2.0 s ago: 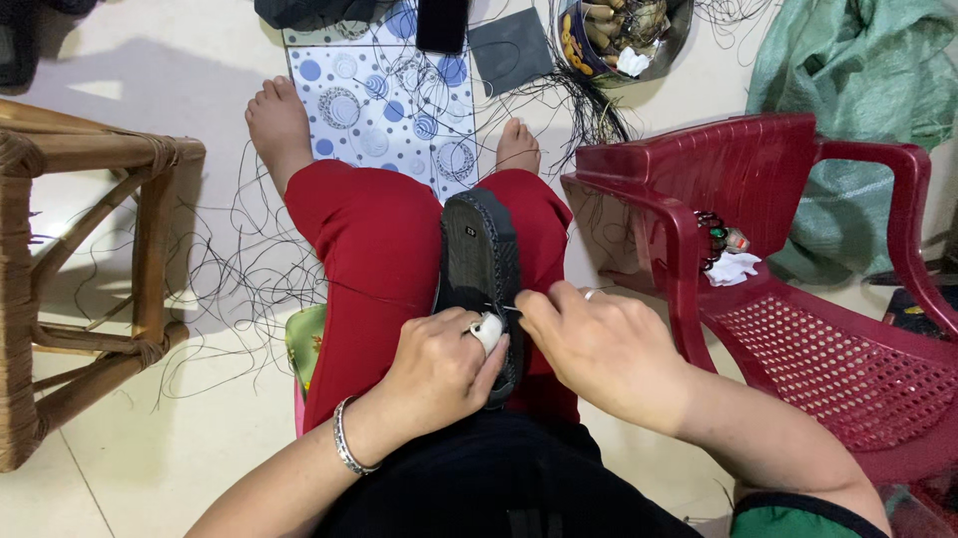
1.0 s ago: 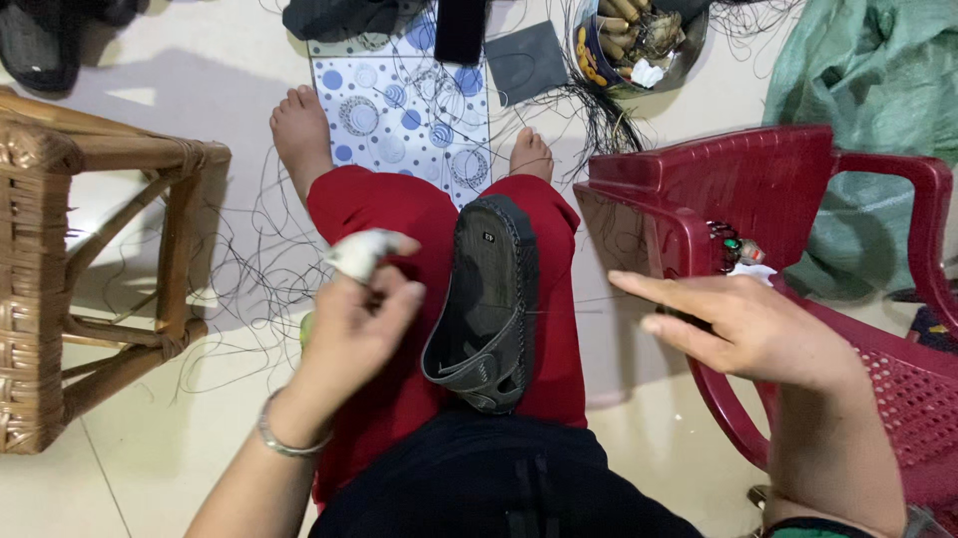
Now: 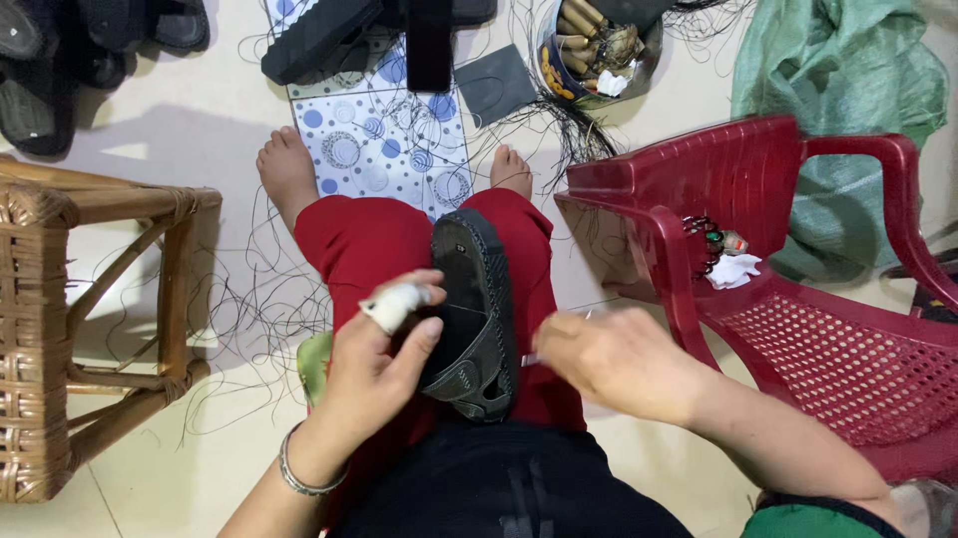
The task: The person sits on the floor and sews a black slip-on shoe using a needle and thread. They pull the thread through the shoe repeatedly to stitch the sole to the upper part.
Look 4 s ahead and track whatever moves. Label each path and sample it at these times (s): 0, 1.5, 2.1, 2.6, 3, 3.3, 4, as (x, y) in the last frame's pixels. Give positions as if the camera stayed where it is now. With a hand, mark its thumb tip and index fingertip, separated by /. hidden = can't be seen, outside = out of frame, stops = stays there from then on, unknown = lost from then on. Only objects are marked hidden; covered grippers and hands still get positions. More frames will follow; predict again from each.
stitching awl needle: (542, 357) (626, 277) (548, 311) (513, 313) (502, 306) (505, 309) (567, 326)
black sewing thread: hidden hidden (395, 305) (393, 308) (352, 293) (463, 307) (521, 316)
left hand: (434, 321)/(437, 296) (397, 239)/(400, 192) (393, 331)/(380, 328) (506, 354)/(472, 374) (464, 329)/(440, 344) (466, 320)/(463, 324) (475, 304)/(456, 321)
right hand: (541, 355)/(540, 354) (584, 262)/(563, 292) (553, 329)/(515, 305) (521, 325)/(519, 303) (504, 315)/(502, 287) (508, 315)/(501, 285) (551, 295)/(551, 333)

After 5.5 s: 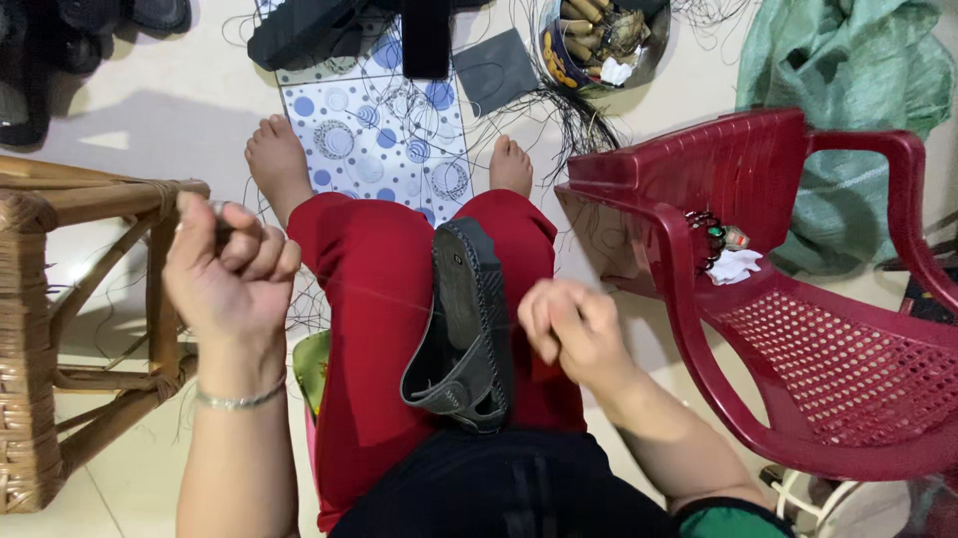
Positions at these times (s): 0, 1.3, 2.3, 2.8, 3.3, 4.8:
stitching awl needle: hidden (541, 317) (642, 296) (567, 349) hidden (557, 312)
black sewing thread: (382, 296) hidden (539, 310) (516, 342) (561, 286) (377, 312)
left hand: (186, 202)/(242, 223) (496, 334)/(472, 246) (447, 308)/(450, 281) (463, 295)/(444, 309) (409, 366)/(384, 360) (182, 291)/(144, 293)
right hand: (549, 298)/(539, 340) (554, 321)/(512, 305) (624, 309)/(590, 273) (532, 357)/(525, 375) (798, 180)/(783, 182) (552, 329)/(521, 305)

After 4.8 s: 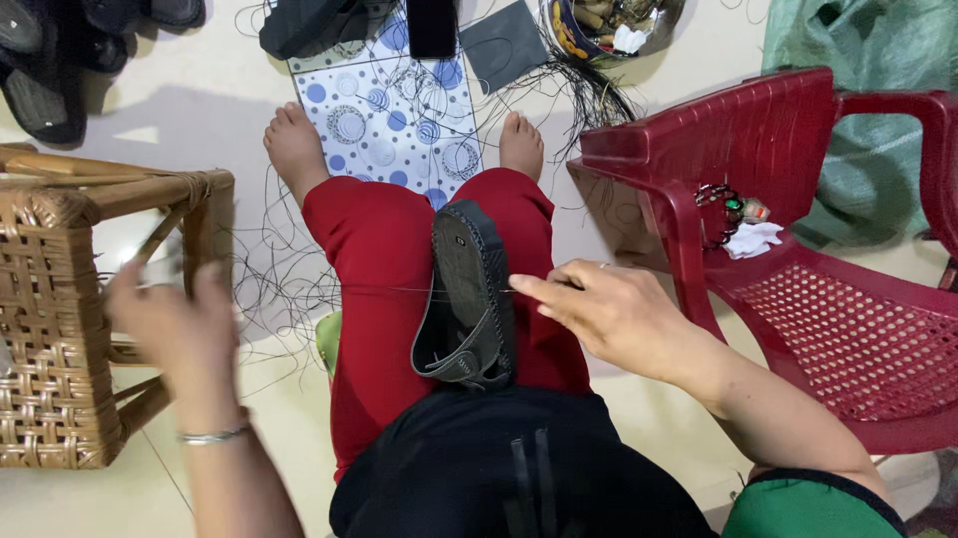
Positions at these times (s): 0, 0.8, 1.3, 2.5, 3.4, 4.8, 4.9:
black slip-on sandal: (469, 296) (477, 289) (471, 292) (484, 292) (466, 305) (488, 293) (490, 290)
stitching awl needle: (554, 287) (487, 283) (508, 287) (566, 303) (589, 283) (565, 278) (566, 278)
black sewing thread: (389, 288) (431, 288) (472, 288) (516, 294) hidden hidden hidden
left hand: (210, 271)/(177, 274) (492, 324)/(463, 228) (469, 315)/(473, 294) (469, 246)/(448, 273) (366, 250)/(399, 238) (509, 332)/(481, 211) (506, 321)/(484, 205)
right hand: (550, 304)/(518, 281) (495, 292)/(502, 271) (507, 293)/(497, 254) (540, 299)/(545, 324) (569, 266)/(564, 238) (571, 283)/(519, 273) (578, 287)/(522, 267)

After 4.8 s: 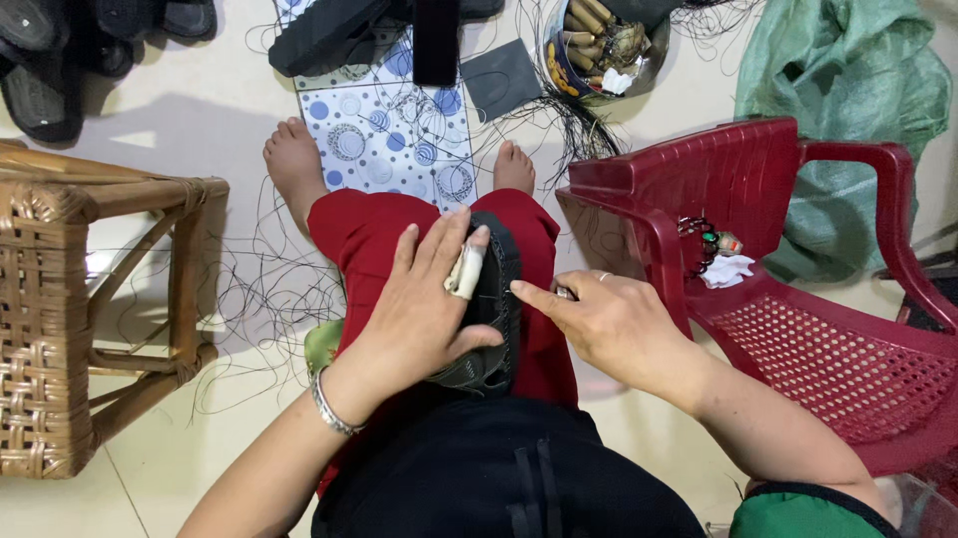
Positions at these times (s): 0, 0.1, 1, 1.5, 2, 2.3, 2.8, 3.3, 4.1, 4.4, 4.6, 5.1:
black slip-on sandal: (485, 305) (487, 303) (481, 303) (485, 300) (466, 304) (466, 304) (466, 304) (466, 304) (468, 302) stops
stitching awl needle: (560, 293) (560, 293) (515, 290) (614, 280) (540, 311) (541, 309) (542, 307) (574, 256) (540, 279) (492, 275) (479, 276) (498, 282)
black sewing thread: hidden hidden (474, 288) (548, 285) (469, 296) (538, 248) hidden hidden hidden hidden hidden (476, 280)
left hand: (504, 344)/(483, 226) (500, 334)/(485, 220) (473, 299)/(481, 279) (473, 296)/(473, 287) (451, 275)/(459, 271) (420, 302)/(421, 287) (304, 206)/(344, 182) (414, 251)/(393, 235) (481, 315)/(459, 205) (483, 308)/(460, 201) (482, 313)/(460, 211) (470, 298)/(470, 290)
right hand: (564, 298)/(517, 287) (571, 302)/(519, 281) (516, 299)/(510, 266) (590, 298)/(568, 271) (499, 312)/(481, 304) (684, 181)/(675, 179) (512, 313)/(503, 291) (539, 235)/(531, 278) (534, 290)/(502, 281) (520, 287)/(500, 273) (490, 281)/(491, 264) (505, 286)/(489, 253)

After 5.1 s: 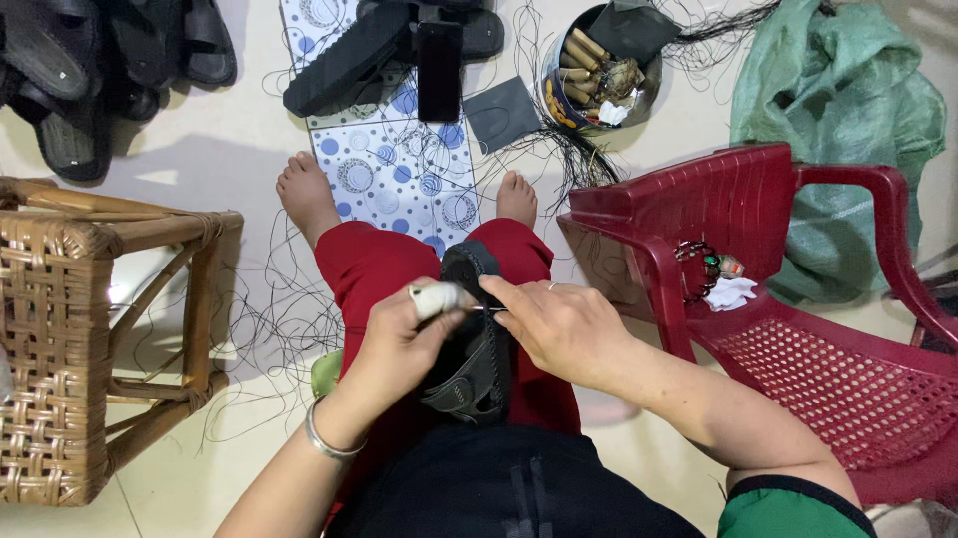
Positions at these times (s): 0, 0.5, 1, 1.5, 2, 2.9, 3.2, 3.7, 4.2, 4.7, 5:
stitching awl needle: (497, 309) (608, 310) (560, 329) (550, 341) (811, 204) (569, 306) (553, 300) (546, 305) (497, 300) (501, 303) (617, 303)
black sewing thread: (476, 308) (526, 310) (512, 325) (505, 346) (546, 301) (435, 306) (402, 307) (386, 300) (361, 290) (468, 299) (533, 305)
left hand: (470, 325)/(470, 317) (457, 313)/(453, 295) (447, 299)/(443, 303) (426, 288)/(417, 313) (413, 365)/(374, 377) (469, 334)/(454, 333) (176, 274)/(152, 285) (495, 329)/(471, 236) (472, 332)/(459, 314) (476, 332)/(484, 300) (468, 307)/(468, 284)
right hand: (504, 313)/(489, 282) (580, 314)/(556, 285) (529, 339)/(525, 321) (513, 347)/(499, 350) (775, 182)/(785, 165) (531, 315)/(519, 300) (548, 323)/(518, 292) (566, 319)/(507, 291) (501, 308)/(492, 279) (511, 311)/(491, 282) (596, 316)/(568, 258)

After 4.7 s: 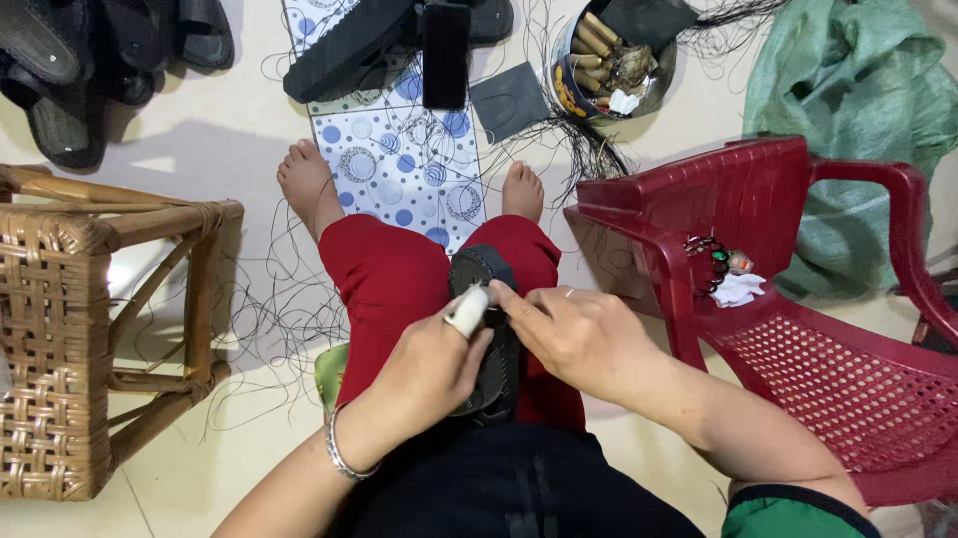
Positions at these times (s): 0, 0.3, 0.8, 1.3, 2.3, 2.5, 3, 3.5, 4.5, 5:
stitching awl needle: (509, 309) (628, 310) (576, 333) (589, 335) (539, 352) (692, 257) (557, 326) (560, 319) (567, 303) (518, 299)
black sewing thread: (474, 303) (540, 310) (524, 322) (524, 327) (502, 333) (557, 288) hidden hidden hidden (374, 299)
left hand: (482, 336)/(490, 304) (474, 311)/(474, 287) (464, 309)/(470, 294) (445, 303)/(456, 282) (496, 368)/(519, 324) (449, 341)/(462, 310) (327, 242)/(383, 217) (430, 268)/(399, 243) (508, 329)/(491, 237) (485, 344)/(476, 341)
right hand: (519, 317)/(499, 287) (606, 323)/(578, 262) (533, 349)/(534, 319) (543, 329)/(542, 337) (496, 349)/(490, 337) (671, 240)/(651, 239) (532, 331)/(521, 290) (565, 258)/(552, 294) (560, 316)/(527, 302) (522, 307)/(515, 280)

